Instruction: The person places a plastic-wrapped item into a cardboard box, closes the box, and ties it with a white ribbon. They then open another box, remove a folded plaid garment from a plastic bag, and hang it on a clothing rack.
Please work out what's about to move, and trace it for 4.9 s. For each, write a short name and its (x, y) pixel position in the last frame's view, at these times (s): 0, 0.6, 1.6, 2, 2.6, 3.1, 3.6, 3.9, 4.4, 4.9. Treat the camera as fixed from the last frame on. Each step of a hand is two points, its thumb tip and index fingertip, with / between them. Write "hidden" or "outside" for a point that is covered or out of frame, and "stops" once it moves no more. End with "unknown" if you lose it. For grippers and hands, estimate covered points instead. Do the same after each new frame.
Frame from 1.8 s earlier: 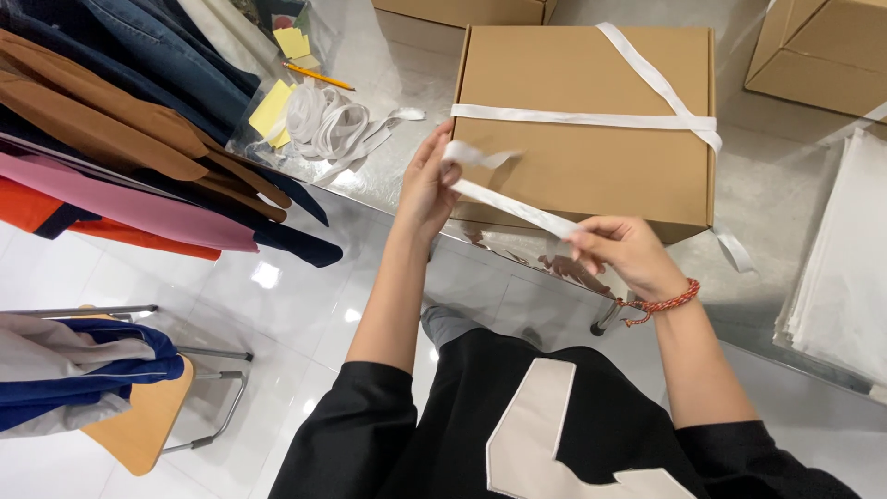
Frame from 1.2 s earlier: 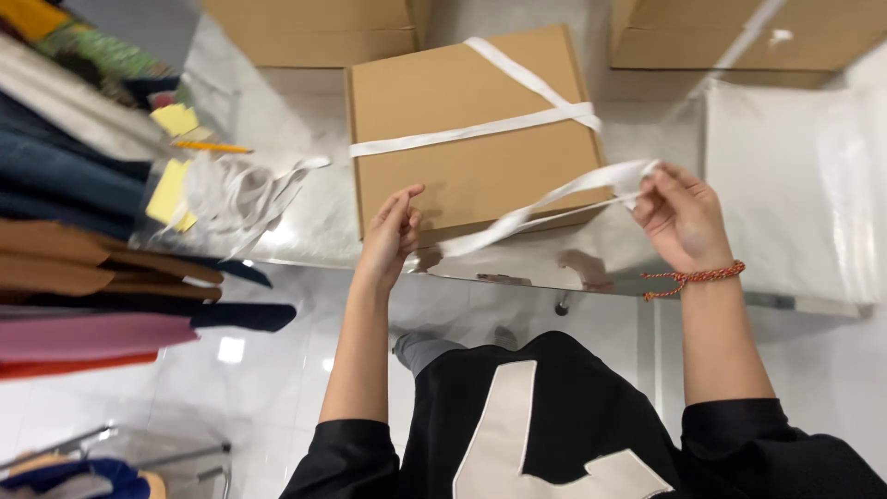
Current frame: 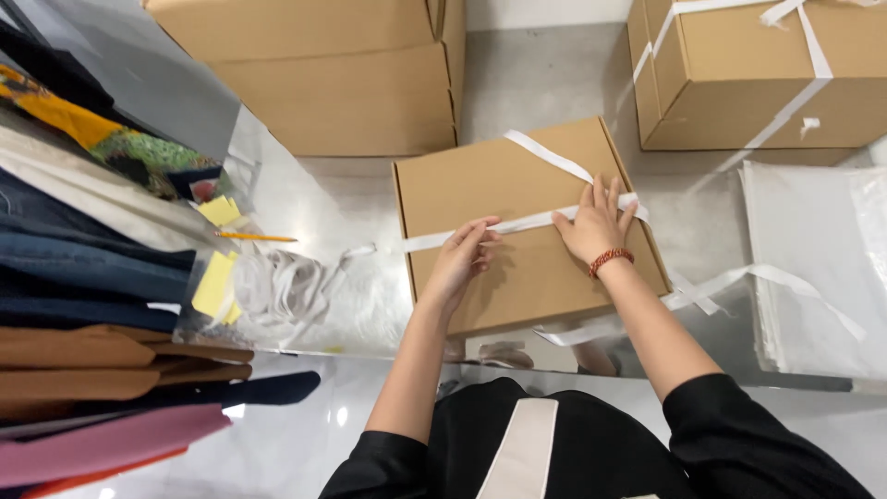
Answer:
flat brown cardboard box with hinged lid: (527, 229) (527, 229) (534, 232) (550, 234) (613, 279) (661, 333) (699, 327) (666, 287) (582, 262) (534, 257)
long white ribbon: (554, 216) (448, 212) (537, 224) (537, 224) (592, 243) (603, 286) (428, 300) (440, 309) (457, 331) (444, 371)
left hand: (483, 223)/(497, 220) (441, 179)/(454, 172) (435, 284)/(415, 292) (457, 296)/(417, 299) (552, 262)/(542, 239) (621, 270)/(601, 266) (330, 263)/(339, 271) (423, 276)/(424, 278) (443, 351)/(441, 351) (400, 426)/(397, 424)
right hand: (553, 214)/(585, 187) (444, 254)/(445, 233) (605, 306)/(582, 319) (587, 273)/(592, 294) (685, 285)/(673, 287) (769, 309)/(751, 312) (843, 294)/(797, 283) (795, 257)/(747, 240) (663, 248)/(647, 254) (564, 267)/(576, 277)

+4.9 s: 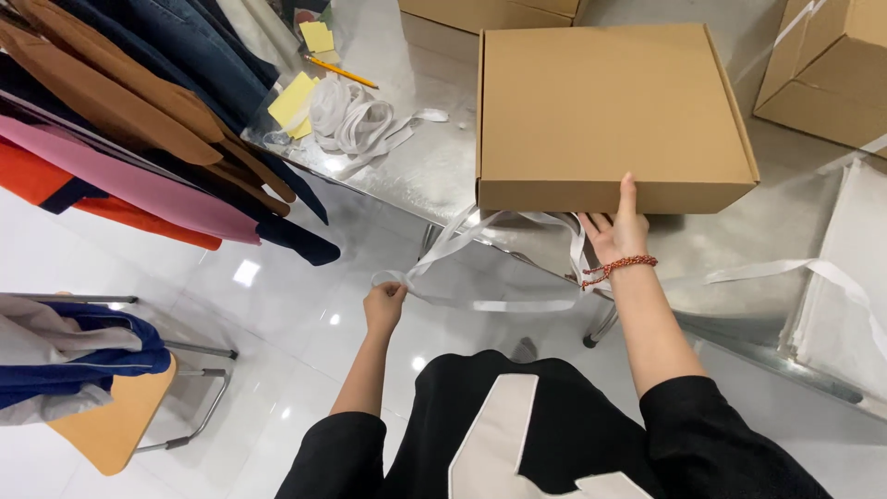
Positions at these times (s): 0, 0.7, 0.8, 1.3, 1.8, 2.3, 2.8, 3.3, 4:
flat brown cardboard box with hinged lid: (610, 118) (235, 429) stops
long white ribbon: (464, 249) (470, 292) (463, 299) (365, 369) (235, 477) outside (121, 466) outside outside
left hand: (406, 287)/(403, 287) (343, 335)/(350, 336) (334, 348)/(334, 345) (244, 419)/(249, 414) (190, 455)/(198, 447) (195, 437)/(201, 430) outside/(104, 497) (118, 477)/(136, 473) (80, 475)/(163, 415)
right hand: (625, 163)/(625, 199) (596, 284)/(606, 274) (576, 287)/(597, 281) (472, 287)/(487, 276) (308, 382)/(320, 366) (235, 439)/(228, 451) (221, 377)/(212, 330) (188, 473)/(164, 467) outside/(70, 494)

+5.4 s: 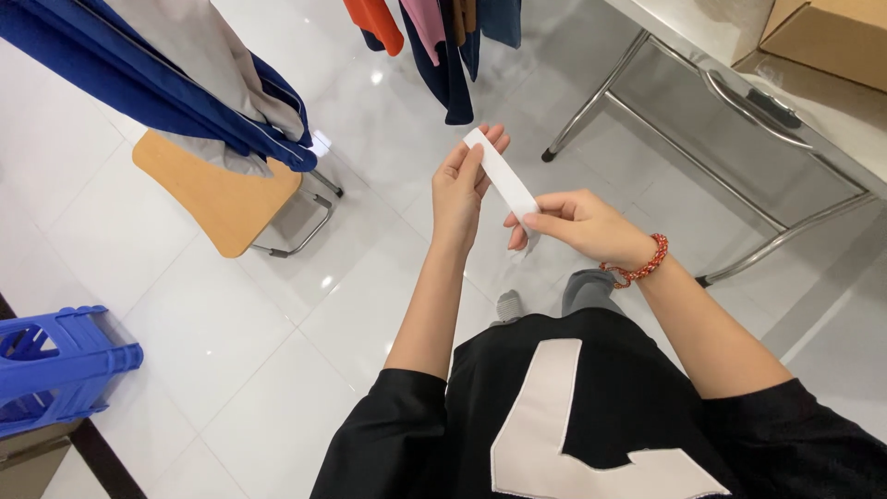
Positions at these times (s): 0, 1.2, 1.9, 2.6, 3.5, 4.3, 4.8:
long white ribbon: (502, 177) (547, 123) (564, 89) (583, 90) (503, 142) outside outside
left hand: (479, 147)/(487, 125) (493, 67)/(546, 46) (555, 6)/(631, 59) (539, 35)/(631, 97) (471, 77)/(502, 80) outside outside
right hand: (521, 217)/(504, 228) (611, 77)/(539, 132) (651, 18)/(535, 86) outside/(578, 26) (494, 172)/(503, 194) outside outside

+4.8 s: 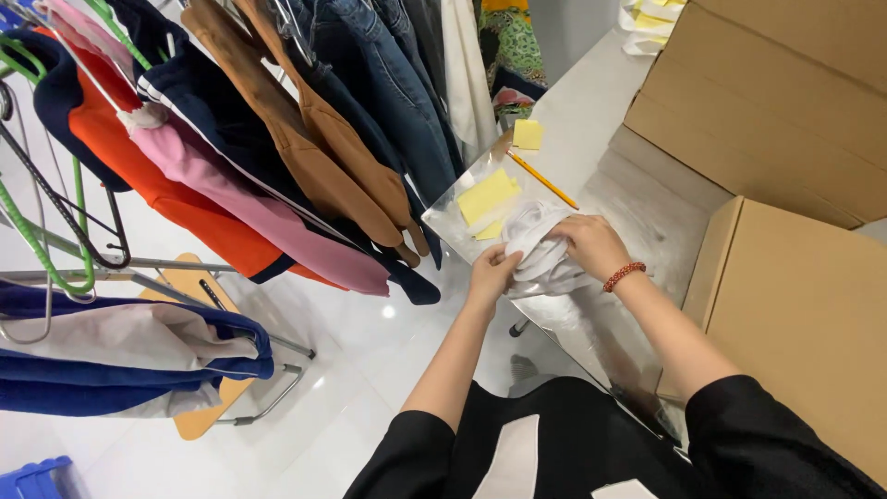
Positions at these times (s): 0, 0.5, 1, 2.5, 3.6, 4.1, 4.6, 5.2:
flat brown cardboard box with hinged lid: (790, 326) (790, 326) (790, 326) (854, 389) outside outside outside (878, 375)
long white ribbon: (541, 249) (556, 254) (558, 244) stops
clear plastic zip bag: hidden hidden hidden hidden (822, 374) (812, 386) (846, 401) (832, 398)
rolled black-and-white plaid garment: hidden hidden hidden hidden (827, 374) (815, 384) (859, 372) (827, 367)
left hand: (523, 253)/(514, 247) (515, 271)/(498, 260) (621, 416)/(623, 407) (715, 472)/(708, 448) outside/(758, 491) outside/(766, 493) outside/(778, 487) (882, 465)/(839, 439)
right hand: (568, 240)/(549, 236) (646, 271)/(618, 257) outside/(762, 477) outside outside outside outside outside

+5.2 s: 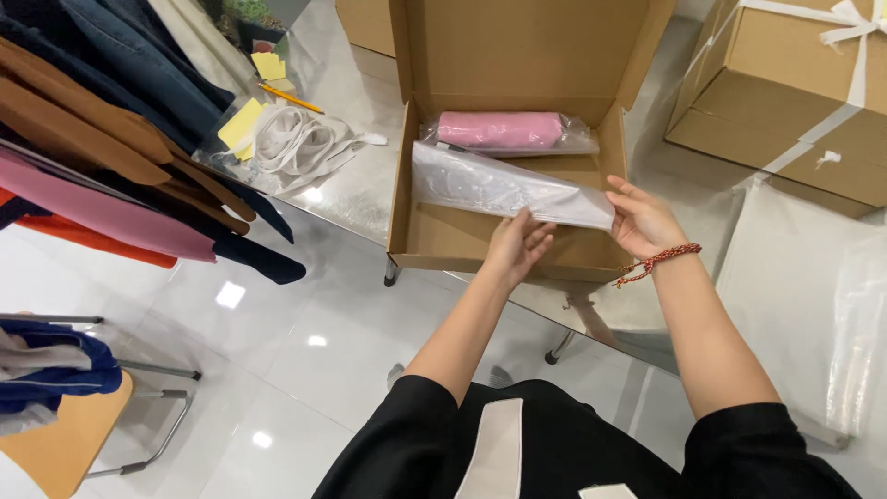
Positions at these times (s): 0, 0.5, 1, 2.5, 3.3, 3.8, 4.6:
clear plastic zip bag: (510, 187) (504, 196) (484, 265) (464, 327) (471, 333) (476, 340) (472, 350)
rolled black-and-white plaid garment: (506, 169) (493, 170) (501, 207) stops
left hand: (527, 209)/(522, 214) (492, 208)/(491, 208) (476, 302)/(476, 295) (354, 393)/(357, 400) (338, 383)/(338, 394) (416, 421)/(415, 416) (391, 410)/(385, 409)
right hand: (608, 193)/(609, 180) (614, 208)/(610, 198) (634, 309)/(603, 287) (355, 388)/(350, 407) (570, 442)/(554, 451) (580, 469)/(562, 481) (588, 470)/(567, 486)

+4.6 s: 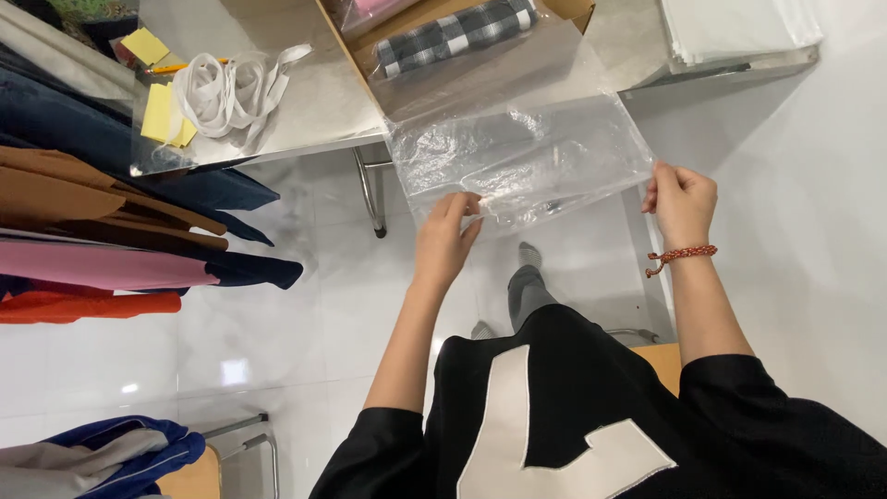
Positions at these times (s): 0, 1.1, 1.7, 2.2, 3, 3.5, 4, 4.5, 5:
clear plastic zip bag: (513, 132) (530, 101) (507, 108) (507, 127) outside outside outside outside (410, 11)
rolled black-and-white plaid garment: (455, 36) (455, 36) (455, 36) (457, 48) outside outside outside outside outside
left hand: (477, 224)/(474, 217) (415, 160)/(427, 92) (417, 171)/(425, 98) (368, 66)/(367, 10) outside outside outside (272, 22)/(282, 35) (257, 61)/(268, 69)
right hand: (656, 167)/(647, 190) (531, 161)/(529, 151) (448, 96)/(469, 80) (434, 94)/(414, 33) outside outside outside outside outside

